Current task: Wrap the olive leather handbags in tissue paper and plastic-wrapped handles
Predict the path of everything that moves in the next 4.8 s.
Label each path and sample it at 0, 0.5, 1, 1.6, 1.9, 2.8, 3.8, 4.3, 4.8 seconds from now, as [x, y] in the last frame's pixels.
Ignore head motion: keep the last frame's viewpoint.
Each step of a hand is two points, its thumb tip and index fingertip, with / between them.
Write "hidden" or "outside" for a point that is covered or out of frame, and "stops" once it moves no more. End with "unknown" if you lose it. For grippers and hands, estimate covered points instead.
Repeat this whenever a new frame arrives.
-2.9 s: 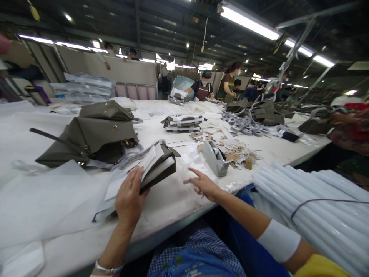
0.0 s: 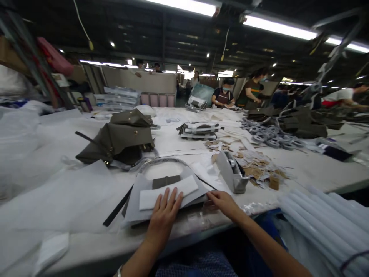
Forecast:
white tissue paper strip: hidden hidden hidden [183, 169] [189, 188] [192, 203] [192, 199] [192, 210] [194, 199]
left hand: [172, 207]/[183, 193] [177, 213]/[185, 200] [174, 209]/[184, 198] [170, 207]/[183, 198] [170, 206]/[181, 195] [186, 212]/[191, 200] [183, 212]/[190, 199] [183, 213]/[189, 197] [184, 207]/[190, 195]
right hand: [206, 192]/[207, 199] [180, 170]/[183, 170] unknown

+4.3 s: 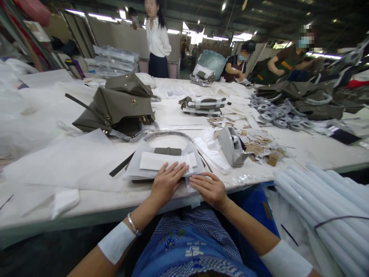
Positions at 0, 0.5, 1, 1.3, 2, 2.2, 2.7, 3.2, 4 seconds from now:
white tissue paper strip: [190, 177] [192, 169] [194, 197] [193, 196] [189, 169] [189, 169] [189, 165] stops
right hand: [198, 187]/[188, 185] [200, 192]/[193, 188] [200, 200]/[189, 197] [205, 209]/[191, 205] [189, 160]/[186, 161] [184, 161]/[185, 161] [199, 150]/[196, 148] [234, 140]/[237, 144] [255, 157]/[253, 162]

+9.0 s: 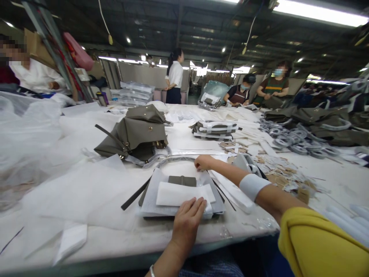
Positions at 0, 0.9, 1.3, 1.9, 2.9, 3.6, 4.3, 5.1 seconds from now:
olive handbag wrapped in tissue paper: [182, 195] [183, 192] [187, 189] [180, 176] [178, 178] [178, 174] [178, 171] [200, 196]
white tissue paper strip: [208, 204] [206, 187] [210, 186] [197, 168] [196, 168] [194, 166] [192, 162] [230, 191]
white tissue paper strip: hidden hidden hidden hidden [233, 184] [208, 226] [193, 230] [192, 254]
left hand: [199, 211]/[206, 201] [183, 213]/[194, 201] [168, 206]/[180, 194] [163, 203]/[165, 186] [163, 201]/[163, 183] [161, 200]/[160, 182] [161, 198]/[160, 179] [188, 219]/[198, 209]
right hand: [196, 172]/[197, 169] [206, 216]/[199, 195] [214, 207]/[206, 197] [214, 197]/[209, 191] [231, 165]/[229, 162] [211, 207]/[207, 195] [178, 191]/[177, 179] [196, 184]/[192, 183]

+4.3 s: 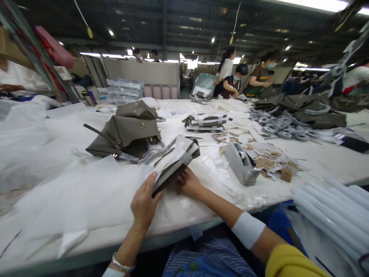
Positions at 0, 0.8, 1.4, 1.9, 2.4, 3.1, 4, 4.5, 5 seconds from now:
olive handbag wrapped in tissue paper: [172, 163] [193, 183] [189, 188] [189, 187] [195, 187] stops
white tissue paper strip: [184, 154] [219, 176] hidden hidden [219, 185] [218, 185] [221, 186] [219, 186] [216, 184]
white tissue paper strip: [190, 215] [188, 233] [188, 235] [169, 163] [183, 192] [183, 195] [180, 236] [183, 191] [180, 212]
left hand: [157, 189]/[154, 172] [183, 205]/[192, 195] [184, 208]/[193, 199] [183, 207]/[191, 196] [183, 209]/[182, 195] [181, 208]/[181, 191] [182, 209]/[182, 192] [181, 208]/[181, 190] [174, 207]/[181, 191]
right hand: [173, 182]/[172, 172] [189, 173]/[185, 173] [168, 165]/[171, 165] [169, 166]/[169, 165] [188, 200]/[177, 201] [185, 231]/[178, 226] [192, 248]/[187, 242] [186, 200]/[185, 202] [186, 221]/[180, 225]

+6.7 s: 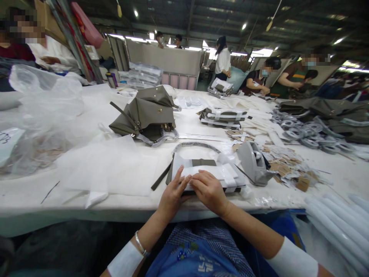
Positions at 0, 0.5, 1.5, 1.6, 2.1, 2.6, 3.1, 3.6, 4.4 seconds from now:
white tissue paper strip: [188, 172] [188, 174] [186, 212] [182, 215] [194, 215] [190, 182] [188, 177] [187, 176] [189, 179]
left hand: [190, 192]/[190, 176] [188, 193]/[193, 180] [186, 192]/[193, 181] [186, 191]/[193, 181] [186, 192]/[194, 181] [187, 193]/[193, 183] [185, 192]/[189, 186] [185, 190]/[193, 178] [186, 191]/[193, 180]
right hand: [194, 182]/[188, 183] [192, 217]/[184, 211] [186, 219]/[181, 221] [185, 222]/[180, 224] [204, 219]/[194, 221] [199, 189]/[191, 189] [188, 173]/[188, 175] [209, 164]/[207, 162] [270, 152]/[269, 156]

